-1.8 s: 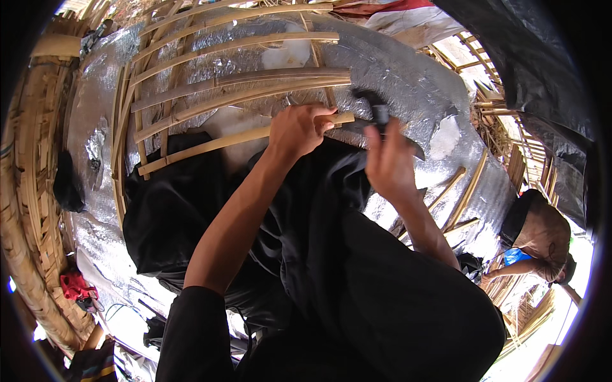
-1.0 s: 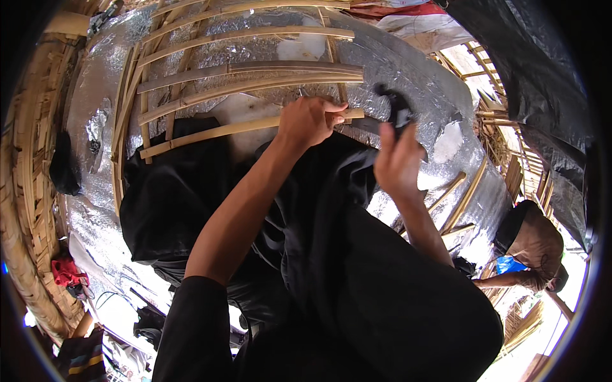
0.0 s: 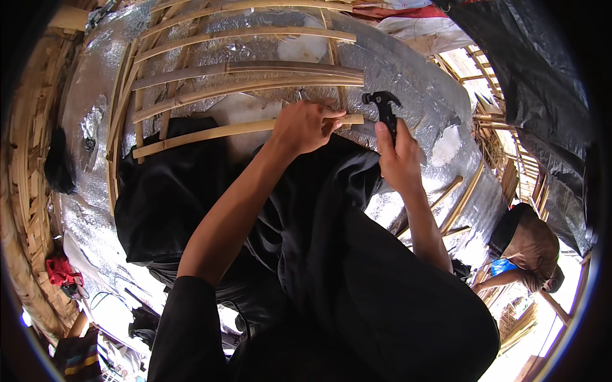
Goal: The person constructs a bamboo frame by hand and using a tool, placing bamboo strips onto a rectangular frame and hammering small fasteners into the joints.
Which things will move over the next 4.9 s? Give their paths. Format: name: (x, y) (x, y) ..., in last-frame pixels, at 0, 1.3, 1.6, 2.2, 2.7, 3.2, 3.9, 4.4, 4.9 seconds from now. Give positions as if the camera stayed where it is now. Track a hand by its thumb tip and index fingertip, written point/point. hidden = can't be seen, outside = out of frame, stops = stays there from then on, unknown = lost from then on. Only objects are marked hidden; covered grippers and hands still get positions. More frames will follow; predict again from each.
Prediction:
black claw hammer: (385, 110) (392, 117) (373, 122) (369, 120) (371, 118) (391, 109) (360, 131) (364, 125) (354, 129)
right hand: (379, 124)/(386, 132) (376, 132)/(388, 127) (366, 136)/(377, 131) (368, 131)/(381, 130) (368, 132)/(378, 133) (382, 130)/(389, 129) (359, 141)/(372, 135) (361, 136)/(376, 134) (352, 138)/(365, 138)

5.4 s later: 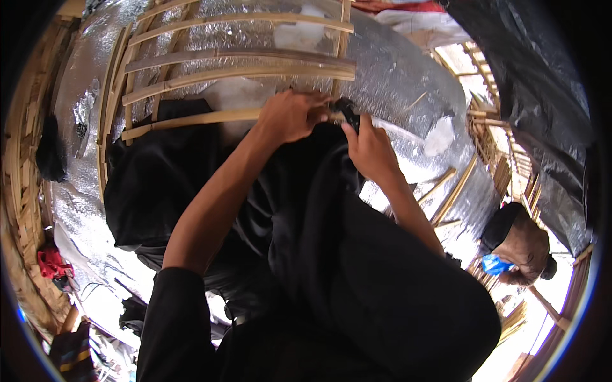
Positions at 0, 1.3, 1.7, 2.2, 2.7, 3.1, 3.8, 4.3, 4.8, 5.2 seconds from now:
black claw hammer: (349, 114) (412, 129) (416, 161) (399, 176) (409, 171) stops
rectangular bamboo frame: (234, 55) (240, 51) (241, 51) (245, 28) (244, 36) (243, 41) (238, 45) (224, 57) (233, 39) (236, 46)
left hand: (325, 116)/(331, 98) (270, 90)/(267, 78) (313, 119)/(324, 106) (353, 78)/(357, 66) (331, 109)/(335, 97) (318, 119)/(325, 106) (305, 132)/(316, 114) (111, 116)/(107, 126) (112, 97)/(120, 106) (122, 93)/(112, 97)
right hand: (345, 124)/(360, 121) (402, 131)/(410, 135) (404, 161)/(417, 164) (410, 154)/(429, 149) (343, 118)/(344, 111) (331, 124)/(332, 118) (355, 106)/(354, 101) (322, 112)/(324, 112) (338, 98)/(336, 93) (332, 114)/(330, 109)

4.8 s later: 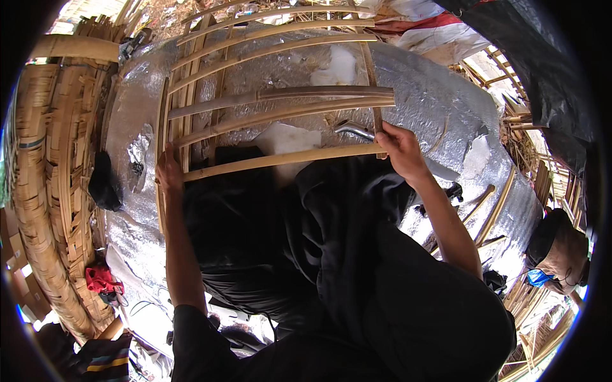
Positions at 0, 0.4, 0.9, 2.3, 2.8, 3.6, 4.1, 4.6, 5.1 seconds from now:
rectangular bamboo frame: (273, 88) (277, 95) (279, 95) (280, 95) (285, 99) (288, 95) (290, 99) (281, 101) (286, 98)
tan bamboo strip: (279, 114) (279, 114) (300, 134) (288, 128) (294, 134) (295, 135) (294, 133) (288, 141) (291, 140)
left hand: (166, 143)/(174, 150) (177, 142)/(168, 145) (329, 144)/(320, 129) (173, 144)/(183, 155) (185, 146)/(186, 161) (184, 148)/(184, 159) (247, 143)/(241, 139) (349, 148)/(354, 131) (176, 154)/(166, 151)
right hand: (376, 135)/(373, 129) (373, 151)/(371, 145) (368, 150)/(369, 154) (385, 149)/(397, 117) (382, 163)/(396, 134) (378, 151)/(395, 129) (382, 156)/(387, 146) (380, 155)/(390, 147) (388, 149)/(394, 138)

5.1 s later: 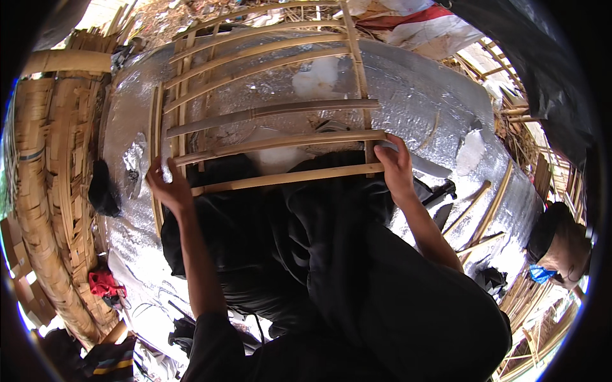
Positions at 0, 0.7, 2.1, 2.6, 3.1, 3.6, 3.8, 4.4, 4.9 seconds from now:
rectangular bamboo frame: (268, 103) (268, 103) (272, 104) (276, 101) (276, 99) stops
long steel knife: (416, 162) (384, 149) (424, 145) (426, 140) (417, 127) (420, 126) (421, 133) (408, 133) (408, 133)
left hand: (168, 160)/(158, 157) (232, 147)/(222, 139) (352, 186)/(349, 167) (370, 185)/(374, 164) (371, 178)/(373, 159) (352, 140)/(347, 127) (349, 138)/(347, 120) (343, 136)/(333, 110) (227, 141)/(221, 138)
right hand: (376, 148)/(384, 136) (389, 161)/(385, 139) (381, 137)/(382, 131) (387, 137)/(383, 123) (386, 135)/(381, 120) (381, 134)/(376, 119) (380, 135)/(376, 118) (411, 132)/(415, 114) (408, 170)/(412, 170)

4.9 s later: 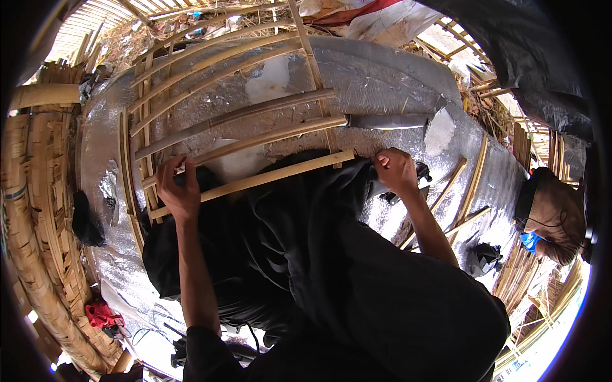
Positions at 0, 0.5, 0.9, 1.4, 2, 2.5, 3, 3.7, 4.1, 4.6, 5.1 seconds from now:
long steel knife: (368, 121) (368, 121) (370, 121) (374, 144) stops
left hand: (189, 158)/(183, 157) (240, 150)/(234, 146) (239, 152)/(235, 148) (249, 153)/(243, 148) (249, 153)/(244, 147) (268, 153)/(263, 147) (344, 169)/(346, 154) (307, 207)/(304, 202) (311, 212)/(309, 204) (325, 120)/(320, 116) (328, 118)/(324, 116)
right hand: (376, 159)/(380, 158) (394, 143)/(396, 141) (381, 132)/(383, 115) (390, 142)/(390, 137) (394, 107)/(399, 103) (360, 150)/(362, 153) (355, 154)/(349, 161) (341, 127)/(341, 111) (346, 126)/(348, 109) (358, 140)/(361, 123) (359, 134)/(358, 117)

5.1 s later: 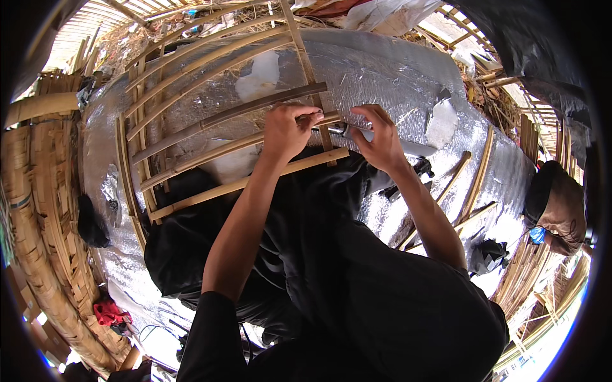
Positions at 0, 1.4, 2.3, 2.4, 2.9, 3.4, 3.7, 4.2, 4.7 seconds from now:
rectangular bamboo frame: (229, 105) (229, 105) (228, 101) (228, 102) (227, 101) (224, 104) (218, 111) stops
tan bamboo strip: (239, 144) (238, 146) (237, 141) (237, 141) (238, 141) (233, 142) (226, 144) stops
long steel knife: (365, 137) (365, 137) (396, 141) stops
left hand: (322, 114)/(318, 112) (320, 133)/(316, 116) (325, 129)/(328, 101) (325, 128)/(328, 100) (324, 126)/(327, 99) (325, 125)/(320, 92) (326, 128)/(318, 106) (349, 177)/(344, 154) (337, 167)/(338, 147)
right hand: (356, 129)/(354, 111) (361, 110)/(364, 108) (344, 132)/(344, 116) (345, 128)/(345, 112) (350, 106)/(348, 95) (336, 105)/(337, 99) (335, 114)/(333, 108) stops

